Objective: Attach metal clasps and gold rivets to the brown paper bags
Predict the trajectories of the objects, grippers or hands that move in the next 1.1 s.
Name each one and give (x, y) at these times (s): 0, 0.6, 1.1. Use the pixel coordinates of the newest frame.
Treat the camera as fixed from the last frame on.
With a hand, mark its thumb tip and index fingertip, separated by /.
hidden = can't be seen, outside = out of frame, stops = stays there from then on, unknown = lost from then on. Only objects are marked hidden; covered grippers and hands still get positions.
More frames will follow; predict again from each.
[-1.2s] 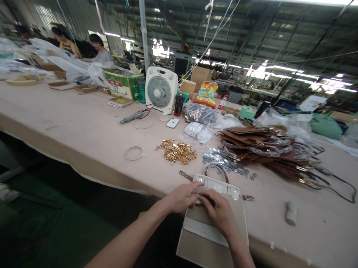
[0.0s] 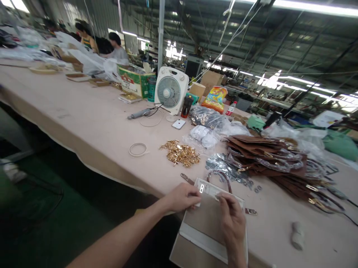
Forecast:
right hand: (221, 200)/(220, 197) (204, 185)/(202, 187) (201, 186)/(201, 183)

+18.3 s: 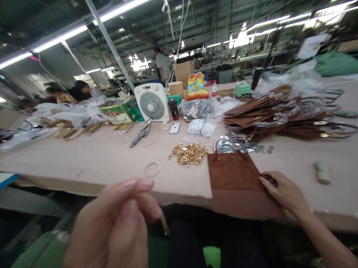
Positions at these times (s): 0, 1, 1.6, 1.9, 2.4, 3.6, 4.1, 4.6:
brown bag panel with handle: (239, 185) (232, 183) (234, 179) (235, 183) (235, 184) (238, 181) (239, 188) (240, 188)
left hand: (136, 203)/(137, 190) (198, 152)/(199, 151) (175, 147)/(174, 146) (176, 149)/(175, 147) (215, 161)/(210, 152) (223, 165)/(222, 160) (210, 171)/(211, 163) (199, 166)/(202, 163)
right hand: (262, 180)/(262, 176) (261, 177)/(261, 176) (266, 174)/(263, 175) (266, 174)/(263, 176) (250, 174)/(255, 168) unknown

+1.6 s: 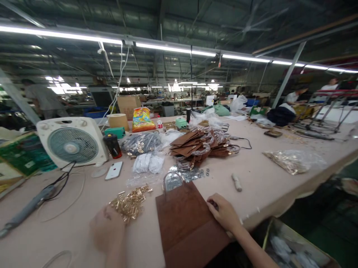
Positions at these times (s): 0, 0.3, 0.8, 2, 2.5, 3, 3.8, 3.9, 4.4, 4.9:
brown bag panel with handle: (187, 223) (189, 228) (189, 230) (191, 225) (194, 233) (196, 229) (192, 236) (194, 235) (194, 236) (194, 238)
left hand: (110, 208)/(107, 207) (108, 212)/(108, 208) (165, 208)/(159, 197) (174, 209)/(173, 203) (160, 227)/(160, 215) (146, 224)/(150, 218) (160, 211)/(163, 203) (162, 212)/(164, 202) (162, 212)/(164, 205) (161, 212)/(165, 207)
right hand: (210, 203)/(208, 205) (210, 204)/(209, 206) (199, 209)/(202, 200) unknown

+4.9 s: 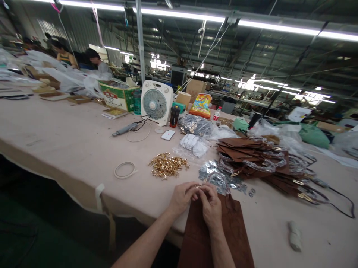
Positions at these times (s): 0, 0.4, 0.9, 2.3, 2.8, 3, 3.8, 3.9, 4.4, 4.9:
brown bag panel with handle: (218, 234) (218, 231) (218, 230) (219, 226) (211, 211) (215, 213) (216, 237) stops
thin white tape roll: (125, 170) (125, 170) (125, 170) (125, 170) (125, 170) (125, 170) (170, 195) (171, 194) (172, 194) (167, 197)
left hand: (198, 188)/(200, 186) (196, 187)/(199, 187) (197, 189)/(200, 186) (177, 194)/(185, 191) (178, 195)/(184, 184) (158, 184)/(161, 172) (174, 207)/(178, 201) (177, 206)/(181, 201) stops
right hand: (202, 190)/(200, 190) (201, 192)/(199, 190) (201, 190)/(199, 188) (206, 188)/(199, 190) (204, 191)/(202, 190) (204, 191)/(202, 191) (196, 194)/(195, 193) (192, 198)/(192, 193) (183, 205)/(182, 199) (182, 205)/(180, 205)

